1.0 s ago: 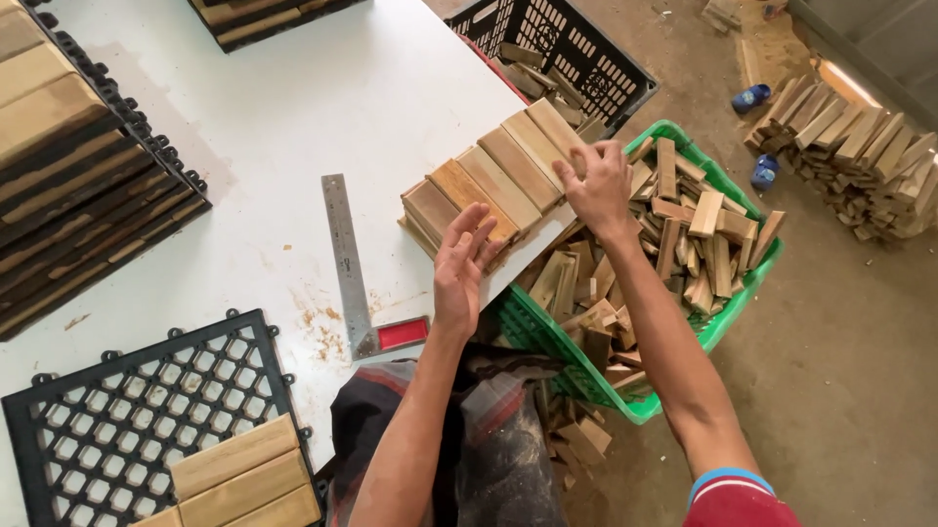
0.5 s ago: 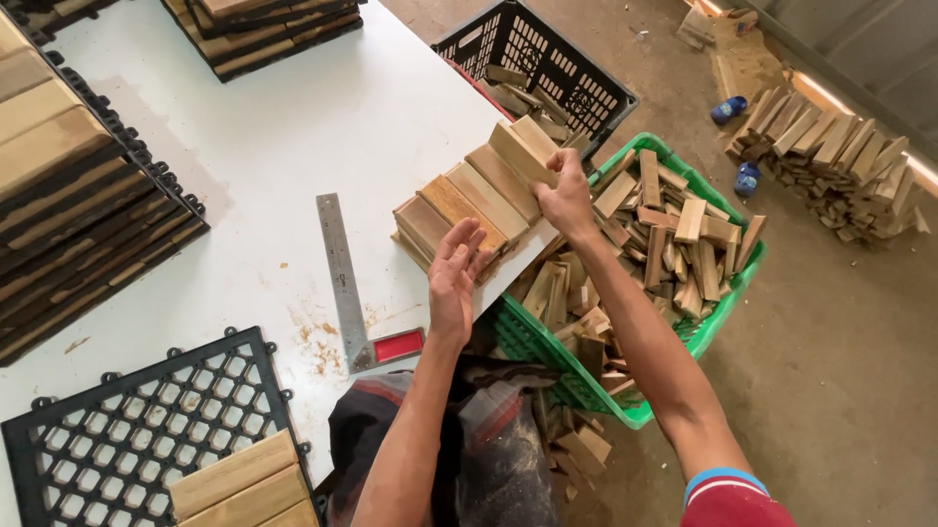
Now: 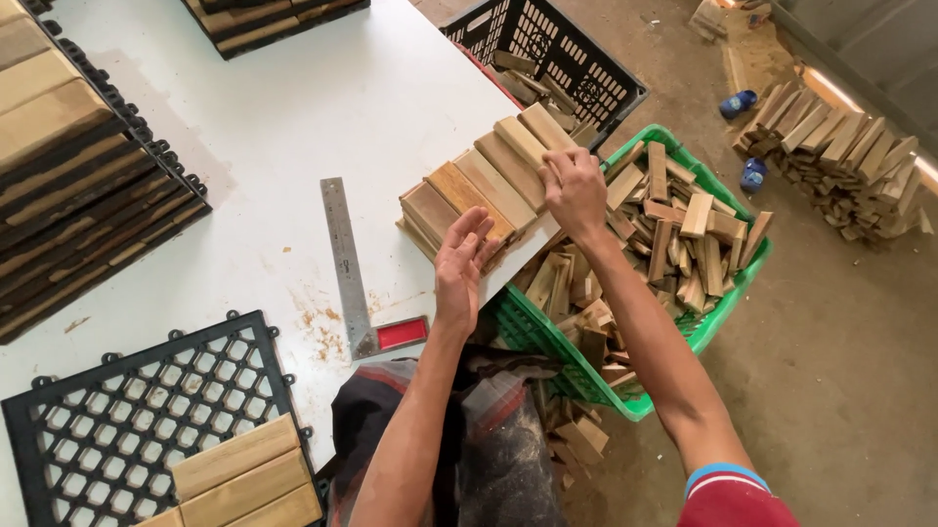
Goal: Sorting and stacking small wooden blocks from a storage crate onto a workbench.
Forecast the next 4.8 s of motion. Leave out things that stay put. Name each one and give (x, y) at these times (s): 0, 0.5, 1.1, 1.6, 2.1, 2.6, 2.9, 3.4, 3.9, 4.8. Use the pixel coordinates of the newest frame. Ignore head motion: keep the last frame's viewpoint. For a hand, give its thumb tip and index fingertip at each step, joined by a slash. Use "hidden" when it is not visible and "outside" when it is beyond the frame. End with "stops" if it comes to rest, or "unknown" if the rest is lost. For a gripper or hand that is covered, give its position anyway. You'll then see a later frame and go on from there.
left hand: (472, 236)/(477, 208) (440, 241)/(398, 228) (432, 218)/(385, 208) (413, 161)/(437, 175) (400, 141)/(429, 153) (461, 116)/(481, 156) (470, 120)/(476, 147) (502, 103)/(501, 124) (520, 104)/(512, 124) (475, 95)/(512, 121)
right hand: (539, 169)/(545, 160) (546, 132)/(572, 118) (573, 193)/(593, 186) (502, 233)/(536, 220) (528, 244)/(556, 229) (531, 235)/(558, 219) (551, 209)/(576, 203) (585, 158)/(595, 162) (592, 147)/(594, 136) (557, 176)/(580, 162)

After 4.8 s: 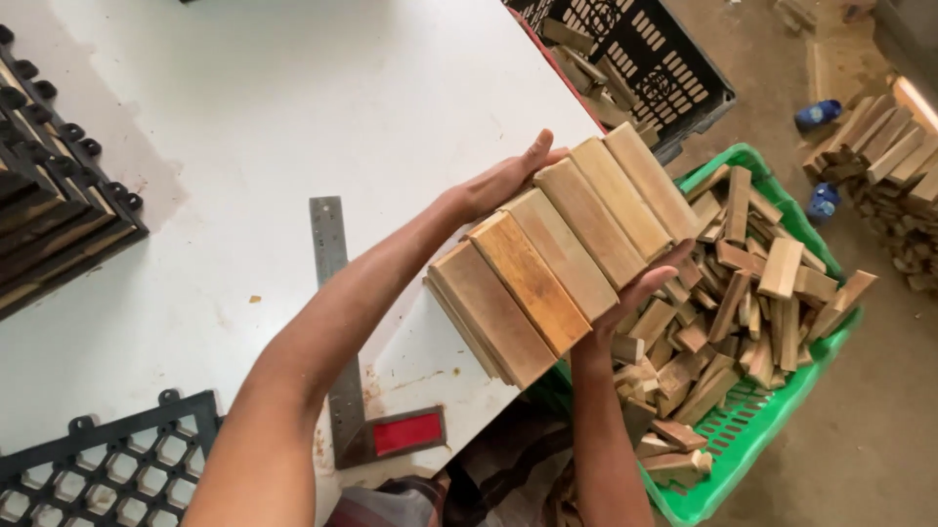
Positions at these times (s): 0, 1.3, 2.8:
stack of wooden blocks: (561, 249) (447, 255) (418, 253)
pair of light wooden blocks: (635, 190) (421, 152) (372, 153)
left hand: (562, 124)/(599, 156) (351, 216)/(360, 174) (381, 357)/(339, 300)
right hand: (667, 262)/(694, 233) (547, 188)/(495, 141) (555, 271)/(484, 259)

